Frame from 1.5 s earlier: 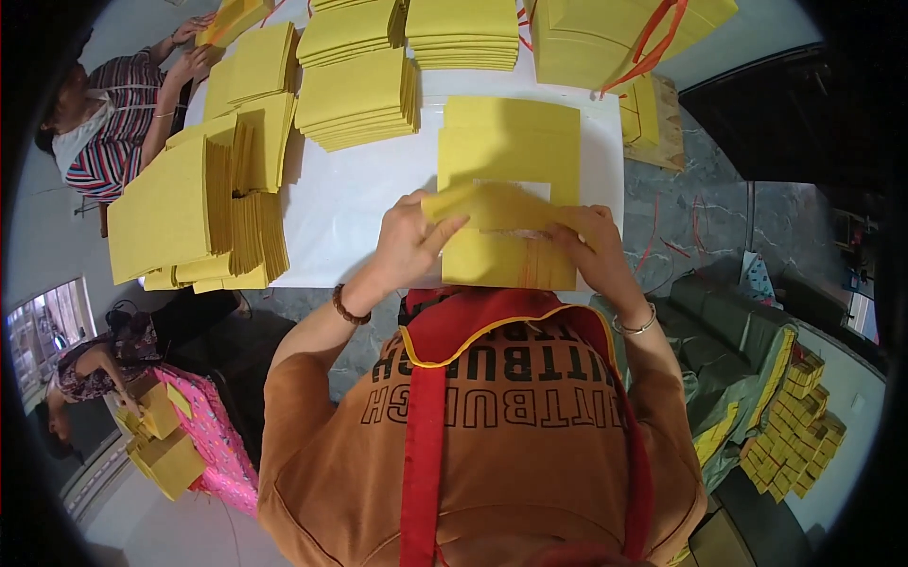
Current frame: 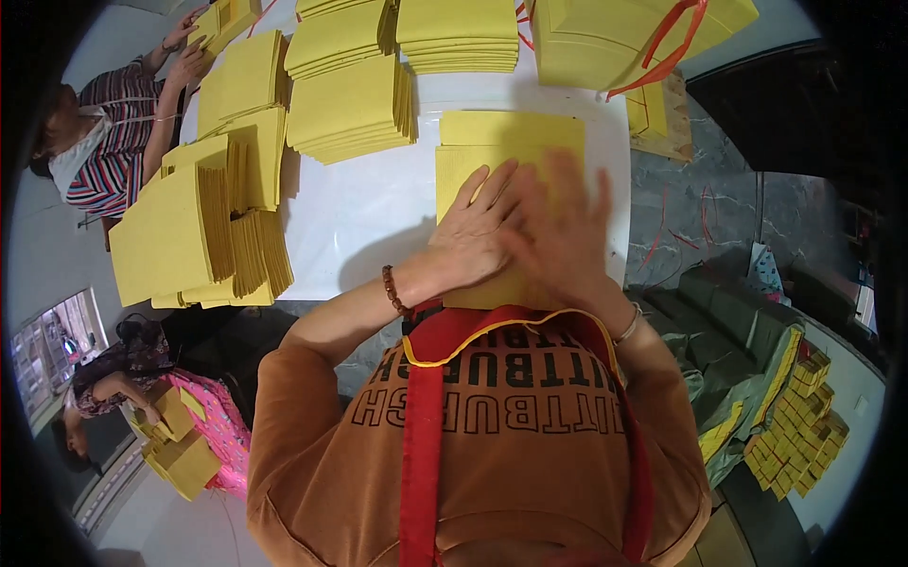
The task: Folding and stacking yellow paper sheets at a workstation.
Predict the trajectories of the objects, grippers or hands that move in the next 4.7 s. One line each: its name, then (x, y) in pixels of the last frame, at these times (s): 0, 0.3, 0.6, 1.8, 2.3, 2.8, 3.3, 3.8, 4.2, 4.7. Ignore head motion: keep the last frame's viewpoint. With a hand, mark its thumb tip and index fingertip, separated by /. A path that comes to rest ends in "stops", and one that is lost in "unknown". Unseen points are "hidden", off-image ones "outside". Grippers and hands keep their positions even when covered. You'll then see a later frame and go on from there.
yellow paper sheet with silver foil: (508, 201) (510, 199) (507, 202) (336, 95) (344, 98) (358, 108) (349, 98) (361, 95) (362, 103) (349, 120)
stack of folded yellow papers: (349, 108) (349, 108) (349, 108) (349, 108) (349, 108) (349, 108) (349, 108) (367, 105) (367, 110) (352, 120)
left hand: (522, 236)/(537, 186) (466, 190)/(464, 138) (505, 248)/(504, 174) (331, 121)/(346, 86) (339, 126)/(356, 93) (363, 147)/(373, 104) (365, 132)/(359, 85) (325, 118)/(330, 127) (331, 113)/(343, 128) (328, 154)/(313, 122)
right hand: (522, 212)/(544, 163) (483, 231)/(494, 175) (491, 225)/(494, 171) (604, 169)/(596, 147) (599, 174)/(591, 153) (598, 174)/(591, 154) (620, 158)/(612, 141) (379, 102)/(394, 69) (392, 110)/(403, 78) (383, 116)/(393, 55)

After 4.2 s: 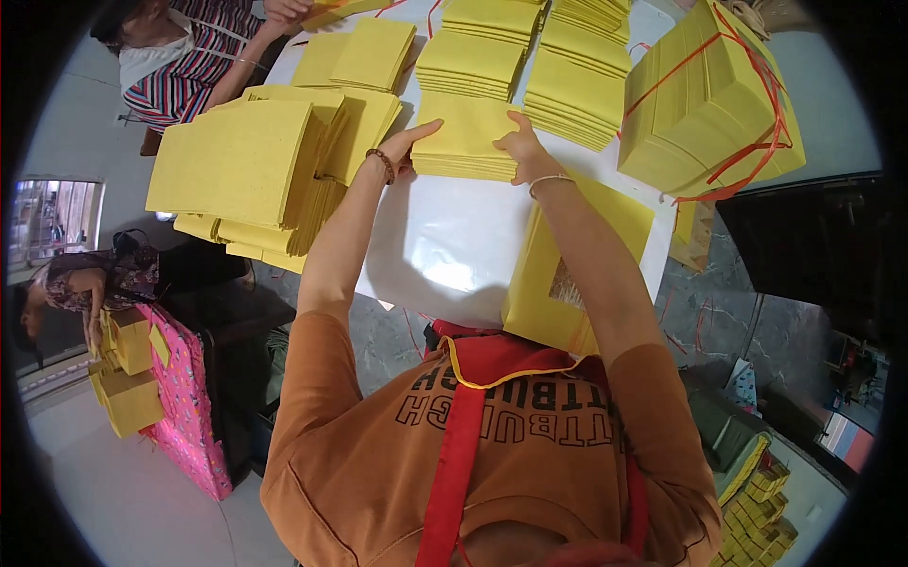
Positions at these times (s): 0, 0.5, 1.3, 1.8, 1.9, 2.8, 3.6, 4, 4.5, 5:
stack of folded yellow papers: (465, 136) (457, 139) (451, 140) (530, 151) (550, 136) (594, 144) (582, 146) (582, 153) (599, 169) (621, 155)
left hand: (436, 124)/(436, 142) (429, 159)/(419, 125) (405, 171)/(405, 121) (444, 140)/(422, 71) (406, 109)/(430, 65) (490, 114)/(526, 112) (443, 117)/(481, 109) (433, 124)/(464, 112) (358, 111)/(412, 88) (329, 123)/(383, 87)
right hand: (492, 145)/(506, 121) (495, 148)/(512, 98) (504, 152)/(532, 74) (584, 170)/(572, 136) (616, 167)/(584, 152) (619, 177)/(590, 162) (622, 180)/(590, 160) (633, 191)/(599, 171) (651, 201)/(620, 177) (659, 200)/(639, 180)

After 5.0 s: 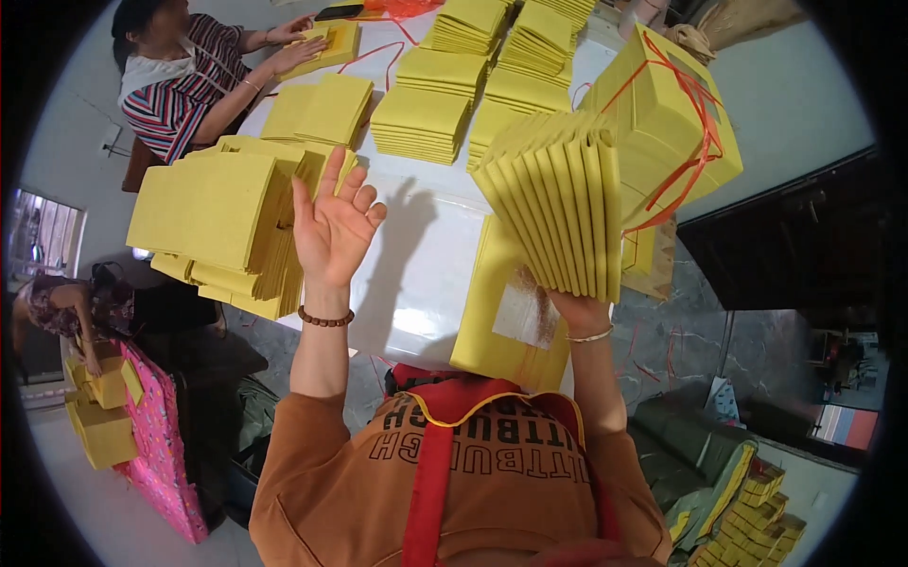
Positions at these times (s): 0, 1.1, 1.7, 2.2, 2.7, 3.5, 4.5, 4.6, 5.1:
stack of folded yellow papers: (556, 198) (541, 227) (538, 228) (544, 227) (542, 227) (547, 227) (543, 220) stops
left hand: (293, 181)/(338, 149) (483, 206)/(482, 178) (480, 206)/(471, 169) (486, 208)/(484, 184) (489, 209)/(485, 185) (490, 209)/(488, 185) (487, 201)/(481, 170) stops
right hand: (596, 237)/(572, 220) (582, 254)/(555, 237) stops

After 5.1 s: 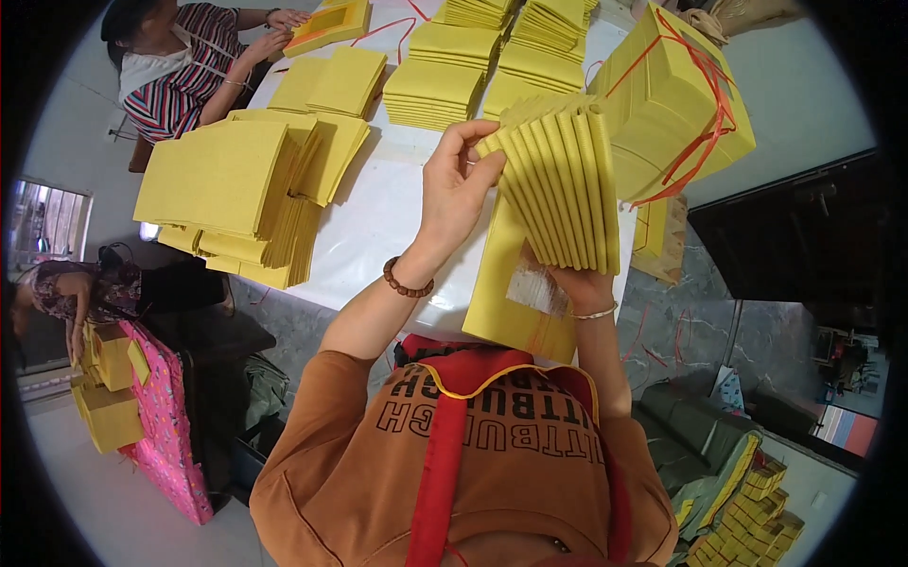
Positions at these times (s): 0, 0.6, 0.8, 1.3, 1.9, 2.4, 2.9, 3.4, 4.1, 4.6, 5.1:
stack of folded yellow papers: (556, 180) (552, 185) (551, 185) (552, 186) (556, 185) (518, 159) (423, 140) (453, 90) (446, 45) stops
left hand: (501, 156)/(493, 127) (506, 153)/(490, 137) (515, 154)/(491, 138) (525, 155)/(493, 140) (527, 157)/(492, 138) (422, 155)/(411, 132) (371, 148)/(372, 128) (426, 100)/(437, 93) (433, 27)/(440, 36) (434, 25)/(440, 40) (440, 17)/(444, 39)
right hand: (593, 207)/(564, 189) (593, 210)/(562, 190) (597, 210)/(561, 188) (602, 208)/(561, 186) (598, 209)/(566, 188) (559, 192)/(561, 162) (463, 159)/(481, 132) (470, 129)/(506, 113) (545, 176)/(545, 164) (540, 181)/(539, 168) (545, 185)/(542, 172)

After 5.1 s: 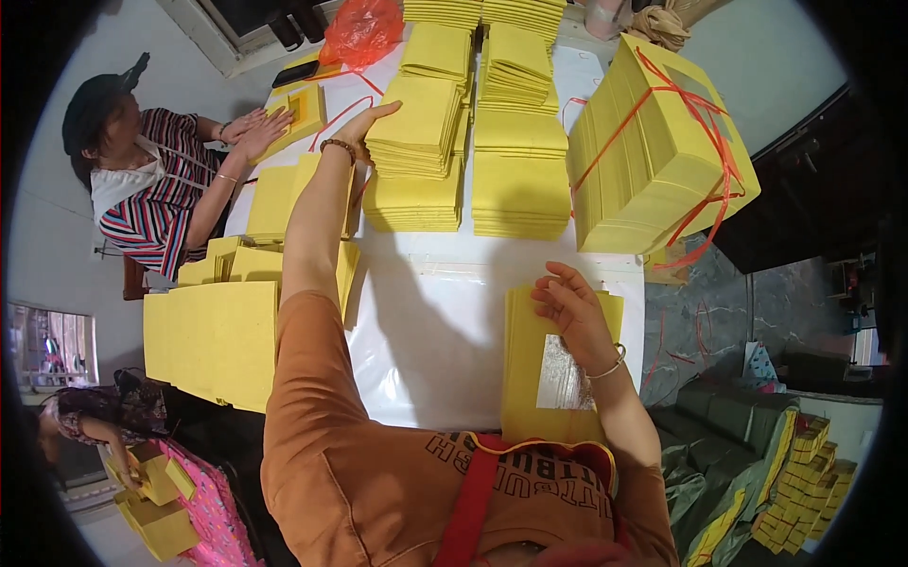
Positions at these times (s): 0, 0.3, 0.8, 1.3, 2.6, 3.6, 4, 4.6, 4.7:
stack of folded yellow papers: (414, 125) (415, 126) (415, 123) (422, 123) (422, 171) hidden hidden hidden hidden
left hand: (399, 101)/(408, 121) (392, 98)/(390, 117) (398, 123)/(390, 104) (397, 119)/(387, 96) (484, 297)/(495, 278) (536, 418)/(534, 378) (547, 437)/(556, 411) (542, 413)/(540, 410) (539, 410)/(538, 408)
right hand: (553, 284)/(546, 266) (572, 286)/(560, 268) (594, 297)/(578, 279) (631, 310)/(617, 291) (638, 299)/(616, 272) (609, 385)/(598, 361) (604, 380)/(588, 383) (621, 374)/(587, 381) (622, 373)/(586, 381)

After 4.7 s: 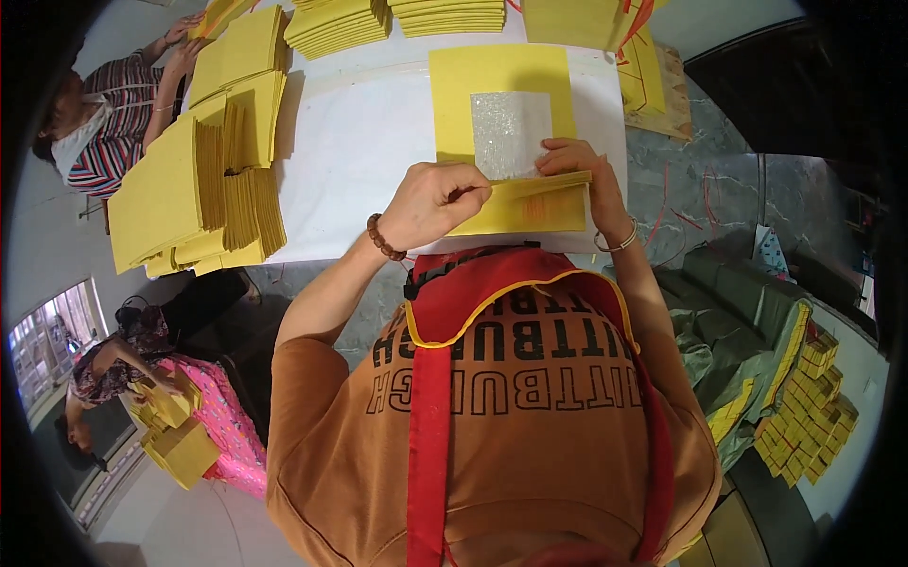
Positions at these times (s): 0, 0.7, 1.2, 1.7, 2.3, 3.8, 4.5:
left hand: (478, 195)/(480, 196) (475, 188)/(477, 193) (477, 192)/(483, 190) (494, 238)/(519, 207) (493, 204)/(498, 190) (457, 131)/(457, 138) (458, 121)/(452, 90)
right hand: (590, 155)/(546, 169) (551, 195)/(543, 154) (551, 187)/(539, 160) (553, 179)/(540, 169) (563, 184)/(551, 151) (559, 153)/(560, 127) (558, 148)/(564, 124)

